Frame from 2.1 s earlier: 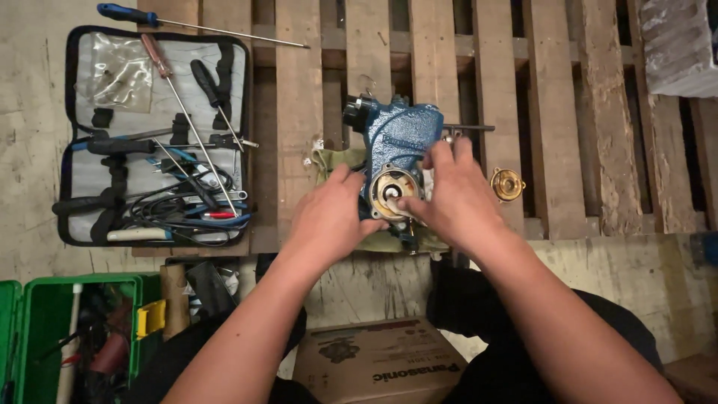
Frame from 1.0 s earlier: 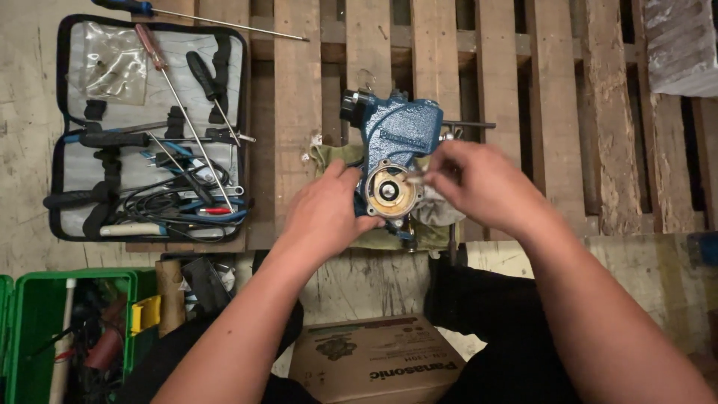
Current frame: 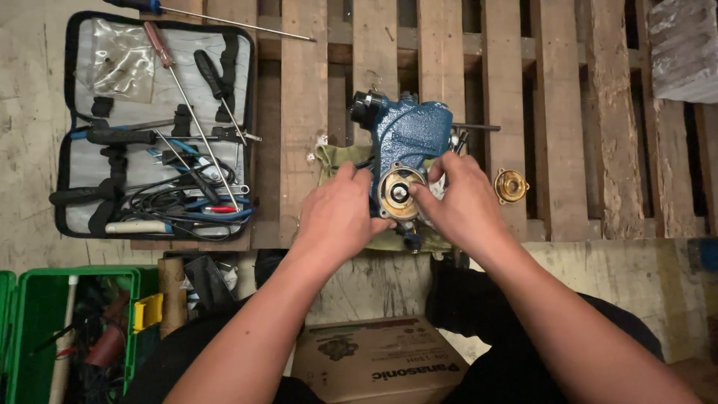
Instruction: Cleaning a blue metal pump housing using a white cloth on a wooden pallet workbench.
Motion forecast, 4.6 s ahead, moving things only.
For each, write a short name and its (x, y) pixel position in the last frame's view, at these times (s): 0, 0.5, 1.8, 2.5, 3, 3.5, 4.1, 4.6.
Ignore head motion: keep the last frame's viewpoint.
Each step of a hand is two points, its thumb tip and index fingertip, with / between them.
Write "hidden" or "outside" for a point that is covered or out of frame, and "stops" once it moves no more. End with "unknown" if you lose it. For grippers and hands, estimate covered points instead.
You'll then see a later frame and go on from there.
small off-white cloth scrap: (413, 184) (409, 177) (402, 178) (402, 177) (397, 178) (395, 183) hidden hidden
right hand: (414, 193)/(433, 184) (417, 187)/(421, 170) (418, 184)/(413, 179) (404, 225)/(383, 194) (408, 215)/(388, 195) (400, 209)/(393, 184) (385, 220)/(378, 199) (393, 213)/(380, 192)

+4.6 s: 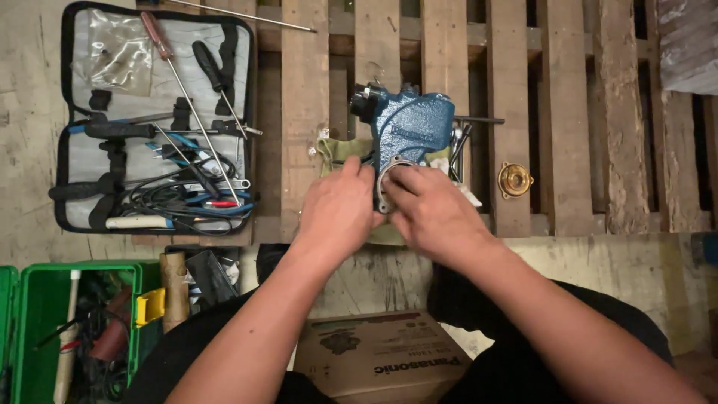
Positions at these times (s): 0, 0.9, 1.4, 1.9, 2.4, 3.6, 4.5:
small off-white cloth scrap: hidden (398, 177) (396, 174) hidden hidden (415, 156) hidden
right hand: (395, 207)/(381, 186) (403, 184)/(405, 181) (397, 184)/(396, 180) (394, 186)/(390, 182) (396, 183)/(392, 179) (423, 150)/(418, 150) (387, 199)/(385, 195)

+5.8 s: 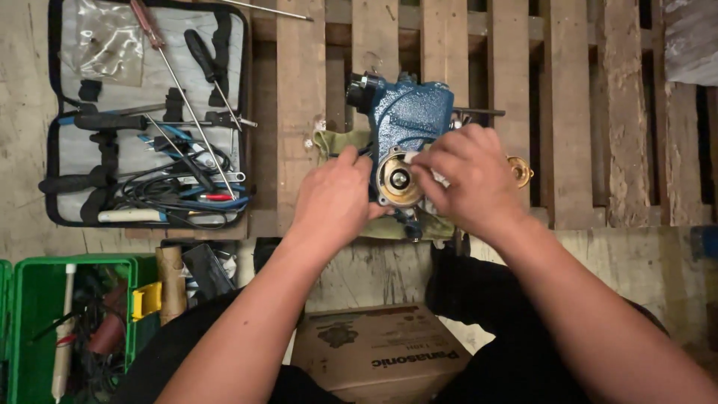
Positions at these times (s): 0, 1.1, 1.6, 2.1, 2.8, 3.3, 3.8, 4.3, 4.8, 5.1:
small off-white cloth scrap: (409, 159) (406, 163) (416, 167) (436, 164) (411, 164) (401, 166) (393, 165) (394, 166) (394, 165) (399, 167)
right hand: (415, 167)/(416, 164) (414, 200)/(399, 168) (435, 193)/(425, 171) (456, 169)/(455, 169) (432, 167)/(418, 162) (412, 176)/(406, 168) (403, 173)/(399, 168) (405, 192)/(401, 172) (399, 198)/(391, 163) (400, 199)/(399, 170)

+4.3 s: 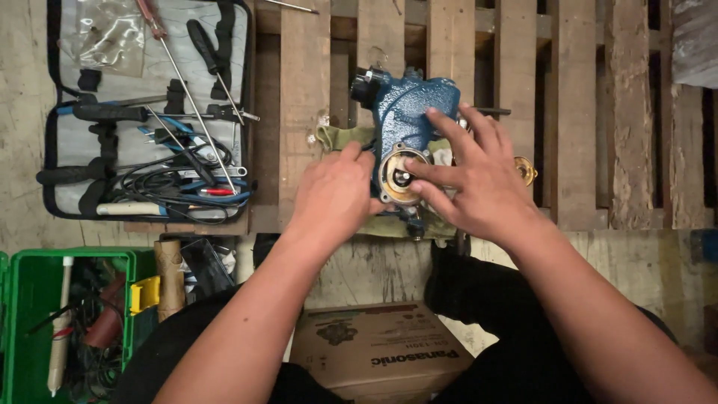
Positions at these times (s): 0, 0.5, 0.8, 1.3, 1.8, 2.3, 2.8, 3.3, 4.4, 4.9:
small off-white cloth scrap: (401, 163) (400, 162) (406, 163) (396, 161) (402, 164) (404, 161) (411, 165) (415, 168) (423, 161) (394, 167)
right hand: (411, 189)/(406, 168) (404, 195)/(397, 159) (406, 196)/(405, 167) (406, 198)/(392, 164) (405, 200)/(406, 167) (394, 208)/(400, 154) (400, 212)/(407, 162) (402, 215)/(410, 167) (437, 175)/(426, 162) (406, 180)/(400, 168)

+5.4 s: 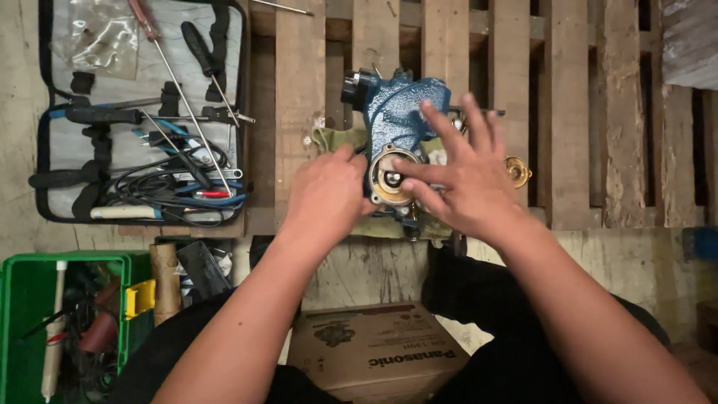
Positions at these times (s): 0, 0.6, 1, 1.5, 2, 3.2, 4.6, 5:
small off-white cloth scrap: (389, 164) (390, 165) (394, 166) (401, 164) (421, 167) (418, 174) (400, 193) (399, 193)
right hand: (402, 185)/(395, 166) (402, 191)/(393, 170) (403, 192)/(401, 172) (414, 185)/(413, 184) (430, 181)/(448, 194) (432, 197)/(422, 169) (412, 187)/(424, 181) (409, 189)/(419, 180)

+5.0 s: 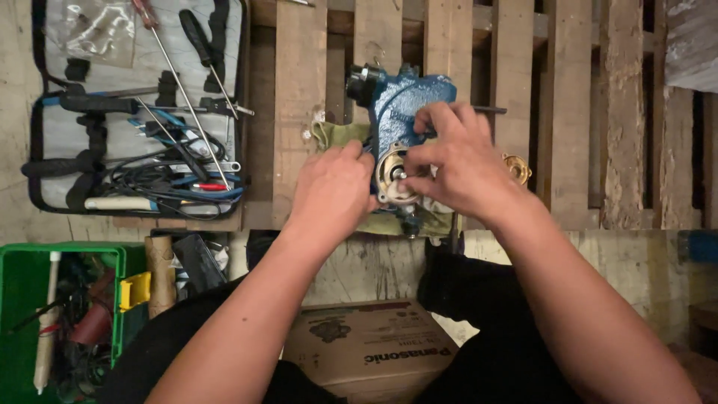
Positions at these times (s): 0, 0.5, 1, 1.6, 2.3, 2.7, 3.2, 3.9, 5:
small off-white cloth scrap: (398, 190) (394, 190) (395, 192) (398, 189) (400, 170) (444, 129) (411, 157) (412, 162) hidden
left hand: (372, 204)/(363, 173) (365, 180)/(361, 174) (367, 182)/(363, 176) (356, 182)/(362, 182) (358, 180)/(357, 173) (354, 178)/(359, 175) (363, 185)/(361, 172) stops
right hand: (408, 185)/(419, 177) (398, 186)/(412, 179) (406, 191)/(415, 181) (405, 192)/(417, 187) (411, 170)/(426, 169) (455, 138)/(461, 117) (423, 169)/(413, 165) (435, 209)/(414, 182) (414, 165)/(412, 155)

